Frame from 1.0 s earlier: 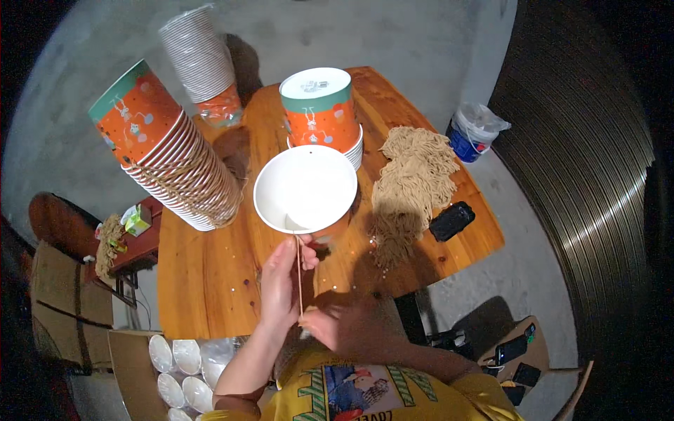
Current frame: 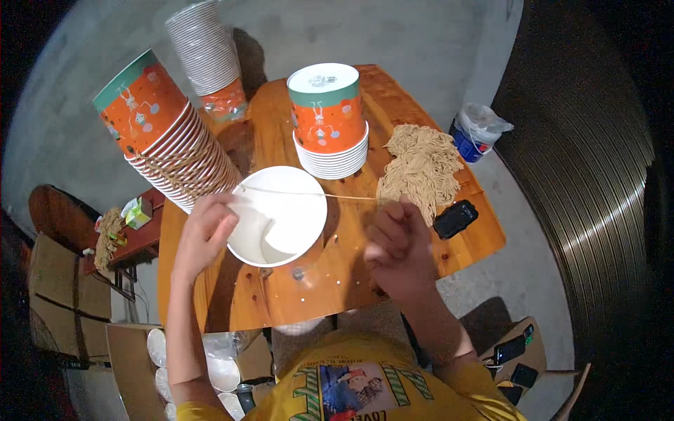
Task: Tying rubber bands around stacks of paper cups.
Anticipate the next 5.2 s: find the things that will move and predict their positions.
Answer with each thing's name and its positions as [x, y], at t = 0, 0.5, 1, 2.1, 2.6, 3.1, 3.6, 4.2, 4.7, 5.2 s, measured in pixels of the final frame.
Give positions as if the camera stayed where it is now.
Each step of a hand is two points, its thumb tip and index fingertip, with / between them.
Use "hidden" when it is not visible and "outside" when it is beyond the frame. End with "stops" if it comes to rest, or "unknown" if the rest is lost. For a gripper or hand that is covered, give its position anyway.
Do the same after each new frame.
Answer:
orange paper tub with white interior: [275, 216] [279, 213] [279, 213] [279, 213] [279, 209] [286, 206] [288, 204] [292, 205] [294, 204] [296, 202]
piece of tan twine: [324, 195] [336, 193] [337, 208] [329, 192] [326, 192] [315, 190] [309, 195] [333, 209] [336, 228] [345, 218]
left hand: [233, 216]/[229, 217] [345, 279]/[340, 270] [320, 279]/[317, 273] [291, 242]/[295, 226] [298, 226]/[294, 228] [323, 233]/[323, 230] [332, 232]/[334, 235] [332, 225]/[334, 227] [331, 228]/[334, 221] [334, 227]/[333, 216]
right hand: [410, 200]/[407, 220] [375, 215]/[362, 224] [339, 282]/[342, 273] [320, 252]/[326, 250] [330, 254]/[333, 247] [335, 237]/[334, 235] [336, 211]/[336, 203] [336, 239]/[338, 231] [337, 242]/[339, 232] [345, 232]/[347, 225]

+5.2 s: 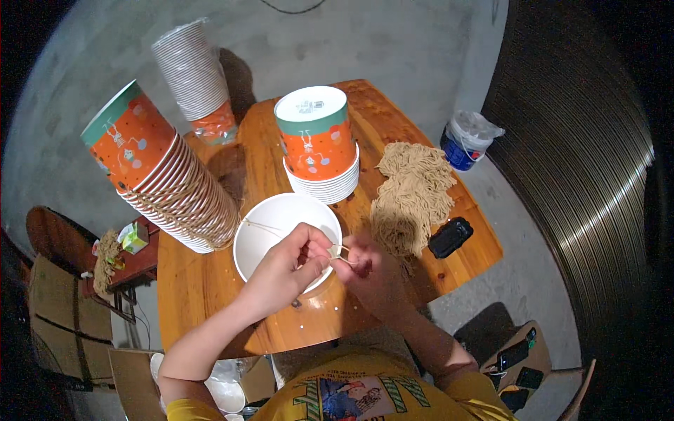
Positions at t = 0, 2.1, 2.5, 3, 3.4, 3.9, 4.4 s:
orange paper tub with white interior: [286, 238] [291, 238] [291, 237] [293, 236] [292, 235] [294, 230] [304, 228]
piece of tan twine: [337, 250] [340, 253] [337, 257] [336, 266] [330, 267] [323, 266] [317, 271]
left hand: [326, 261]/[324, 249] [334, 262]/[331, 243] [334, 264]/[334, 245] [328, 261]/[327, 256] [321, 264]/[323, 256] [298, 272]/[296, 265] [320, 291]/[327, 293]
right hand: [337, 263]/[339, 256] [346, 266]/[346, 263] [343, 260]/[340, 262] [344, 273]/[345, 273] [337, 284]/[339, 285] [331, 298]/[333, 292] [332, 317]/[329, 311]

